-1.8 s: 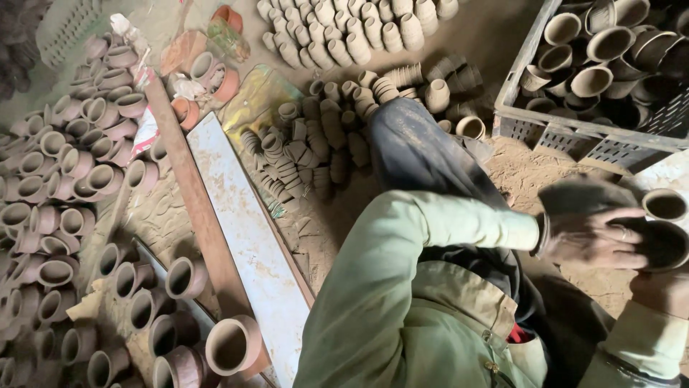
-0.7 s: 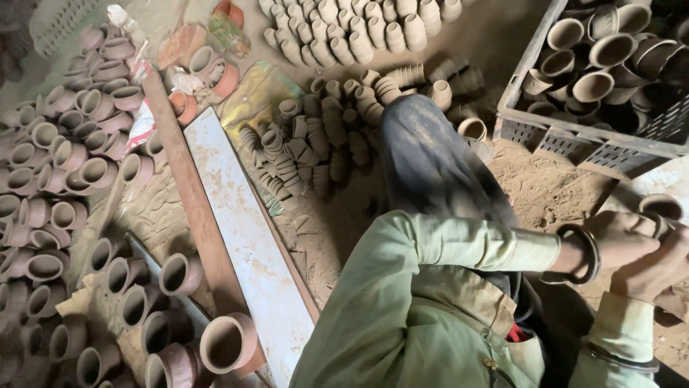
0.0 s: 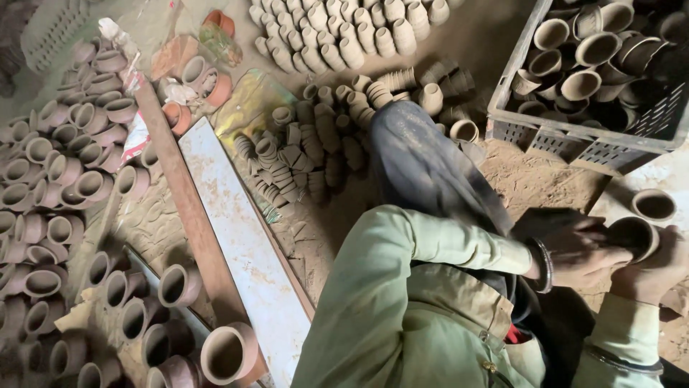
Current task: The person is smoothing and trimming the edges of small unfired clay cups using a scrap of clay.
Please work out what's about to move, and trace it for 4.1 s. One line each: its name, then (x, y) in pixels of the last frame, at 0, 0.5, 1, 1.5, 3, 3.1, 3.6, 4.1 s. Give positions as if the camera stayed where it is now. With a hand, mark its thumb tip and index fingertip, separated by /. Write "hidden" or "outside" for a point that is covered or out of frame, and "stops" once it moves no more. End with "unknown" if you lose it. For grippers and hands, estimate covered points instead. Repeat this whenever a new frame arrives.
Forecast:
small patterned clay cup: (632, 239) (633, 234) (613, 246) (612, 248) (592, 233) (599, 232) (668, 262) outside
flat clay-colored smoothing scrap: (547, 225) (541, 222) (535, 218) (535, 220) (544, 182) (578, 159) (620, 237) (675, 216)
left hand: (610, 262)/(619, 263) (633, 253)/(639, 247) (601, 269)/(622, 267) (607, 275)/(626, 266) (573, 245)/(568, 243) (567, 229)/(562, 222) (653, 198)/(681, 211) outside
right hand: (670, 236)/(646, 231) (659, 233)/(640, 228) (652, 238)/(624, 220) (647, 241)/(617, 229) (636, 223)/(604, 212) (637, 221)/(598, 208) outside/(688, 237) outside

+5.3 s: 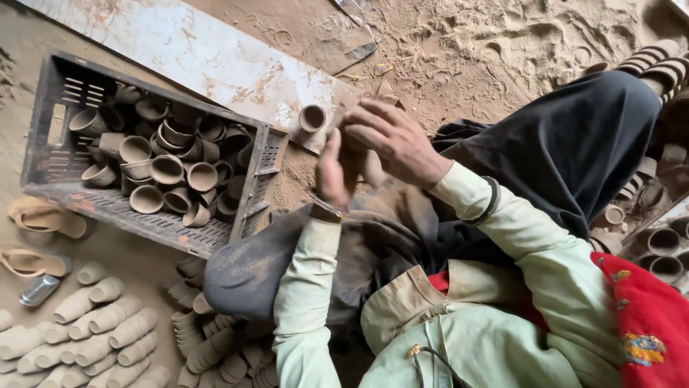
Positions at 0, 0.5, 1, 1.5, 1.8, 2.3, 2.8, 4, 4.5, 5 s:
small patterned clay cup: (355, 142) (401, 128) (403, 132) (385, 147) (393, 137) (386, 154) (390, 134) (374, 133) (365, 134) (378, 130)
flat clay-colored smoothing scrap: (369, 167) (324, 128) (326, 127) (346, 129) (356, 140) (356, 127) (336, 139) (353, 155) (342, 144) (342, 141)
left hand: (322, 130)/(338, 116) (289, 126)/(304, 105) (296, 125)/(310, 107) (374, 138)/(369, 105) (407, 152)/(402, 120) (385, 140)/(382, 112) (312, 134)/(317, 119) (323, 138)/(336, 125) (316, 135)/(331, 120) (313, 134)/(328, 119)
right hand: (369, 133)/(355, 115) (431, 113)/(381, 113) (408, 110)/(377, 129) (390, 118)/(376, 136) (394, 122)/(380, 129) (393, 128)/(379, 133) (405, 109)/(377, 129) (396, 116)/(375, 120) (384, 143)/(369, 136) (402, 117)/(389, 122)

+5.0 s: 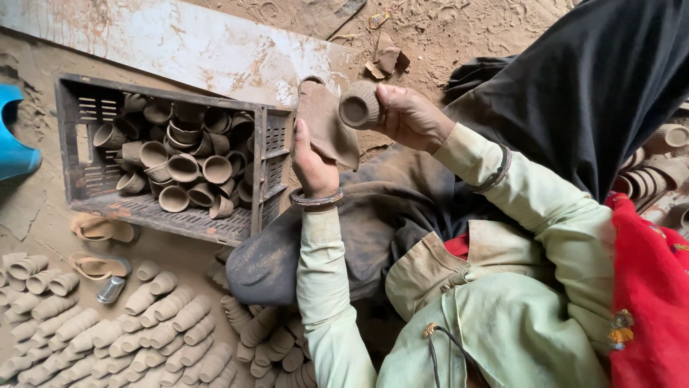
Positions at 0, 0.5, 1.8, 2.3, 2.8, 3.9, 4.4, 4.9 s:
small patterned clay cup: (361, 107) (356, 101) (354, 105) (359, 104) (349, 109) (370, 99) (376, 98) (366, 122)
flat clay-colored smoothing scrap: (326, 125) (332, 129) (331, 128) (326, 123) (329, 88) (354, 101) (356, 110) (372, 101)
left hand: (292, 125)/(309, 104) (301, 125)/(318, 105) (300, 124)/(317, 102) (302, 127)/(313, 104) (339, 102)/(332, 70) (365, 120)/(352, 86) (365, 115)/(364, 97) (338, 110)/(378, 100)
right hand: (383, 88)/(371, 95) (368, 120)/(353, 100) (364, 126)/(352, 103) (367, 129)/(354, 98) (360, 138)/(352, 123) (367, 130)/(358, 113) (372, 130)/(373, 121) (382, 144)/(375, 138)

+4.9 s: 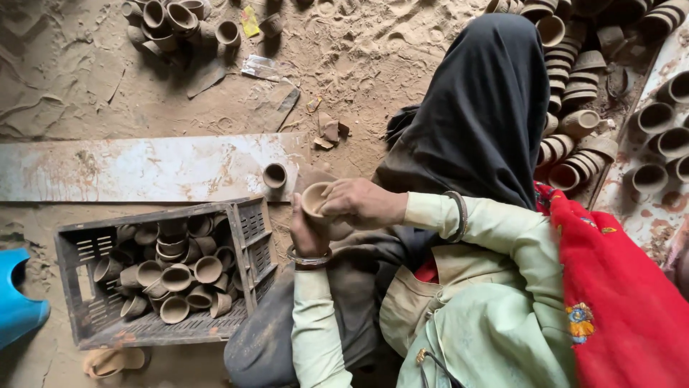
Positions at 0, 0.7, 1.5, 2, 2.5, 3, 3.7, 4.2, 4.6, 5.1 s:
small patterned clay cup: (318, 200) (323, 203) (319, 216) (325, 216) (325, 225) (336, 205) (334, 211) (329, 197) (324, 197) (334, 182)
flat clay-colored smoothing scrap: (319, 182) (308, 184) (327, 189) (312, 190) (330, 196) (322, 187) (322, 190) (306, 198) (296, 185) (296, 202)
left hand: (291, 199)/(325, 179) (298, 198)/(316, 185) (299, 201)/(334, 187) (302, 202)/(319, 186) (301, 199)/(342, 186) (313, 202)/(334, 187) (304, 204)/(330, 197) (310, 210)/(323, 191) (285, 197)/(310, 185) (273, 211)/(282, 186)
right hand: (338, 213)/(329, 211) (334, 225)/(328, 219) (340, 231)/(325, 227) (334, 226)/(335, 220) (345, 241)/(333, 235) (343, 226)/(343, 217) (346, 242)/(331, 222) (342, 228)/(333, 213) (346, 212)/(331, 199) (351, 182)/(330, 174)

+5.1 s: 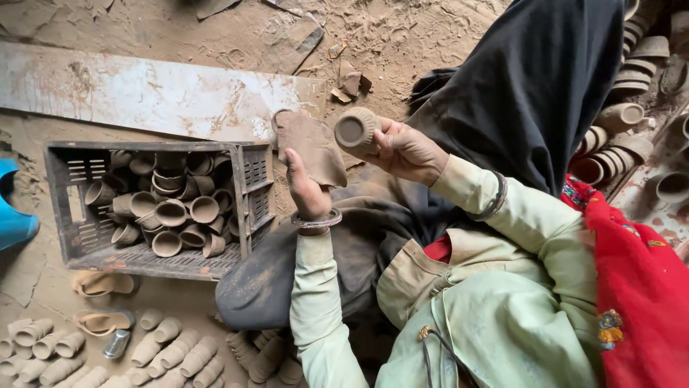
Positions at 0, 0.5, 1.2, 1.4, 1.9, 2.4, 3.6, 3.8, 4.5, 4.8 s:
small patterned clay cup: (357, 130) (357, 136) (362, 132) (363, 135) (360, 142) (360, 135) (347, 140) (361, 139) (350, 151) (361, 135)
flat clay-colored smoothing scrap: (311, 147) (326, 153) (340, 157) (335, 152) (332, 149) (334, 146) (319, 140) (311, 153) (307, 136) (327, 142)
left hand: (285, 152)/(297, 127) (305, 151)/(325, 151) (323, 156)/(340, 142) (324, 155)/(345, 141) (324, 153)/(328, 122) (333, 155)/(331, 127) (334, 150)/(316, 115) (354, 152)/(339, 120) (289, 146)/(308, 127) (336, 157)/(322, 123)
right hand: (377, 133)/(354, 121) (382, 127)/(363, 126) (374, 147)/(360, 123) (375, 144)/(359, 129) (371, 163)/(360, 137) (369, 160)/(359, 141) (355, 158)/(350, 150) (360, 155)/(348, 143) (369, 167)/(356, 152) (375, 153)/(365, 139)

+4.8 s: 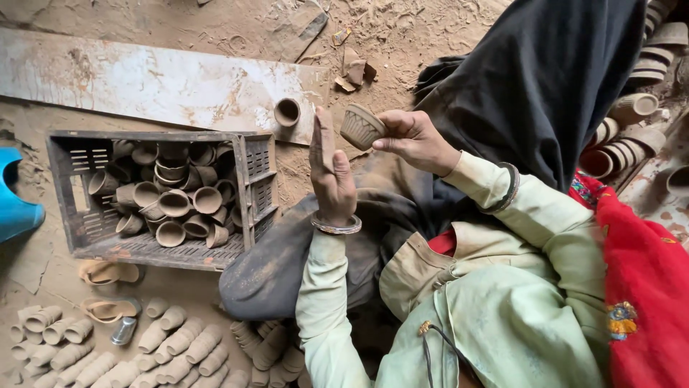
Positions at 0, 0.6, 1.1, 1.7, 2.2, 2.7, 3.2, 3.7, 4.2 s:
small patterned clay cup: (363, 127) (369, 123) (373, 115) (371, 123) (363, 141) (365, 135) (362, 140) (366, 140) (373, 136)
flat clay-colored smoothing scrap: (326, 135) (348, 142) (328, 145) (340, 145) (336, 150) (332, 147) (334, 134) (342, 137) (338, 141)
left hand: (336, 151)/(321, 115) (361, 154)/(346, 121) (372, 151)/(358, 122) (364, 150)/(354, 126) (316, 147)/(327, 129) (317, 146)/(325, 125) (339, 146)/(346, 143) (354, 141)/(347, 114) (370, 148)/(360, 118)
right hand: (376, 146)/(366, 131) (373, 146)/(368, 128) (375, 144)/(370, 129) (373, 155)/(367, 136) (373, 158)/(361, 143) (380, 153)/(368, 138) (376, 159)/(360, 139) (371, 168)/(362, 151) (374, 162)/(369, 147)

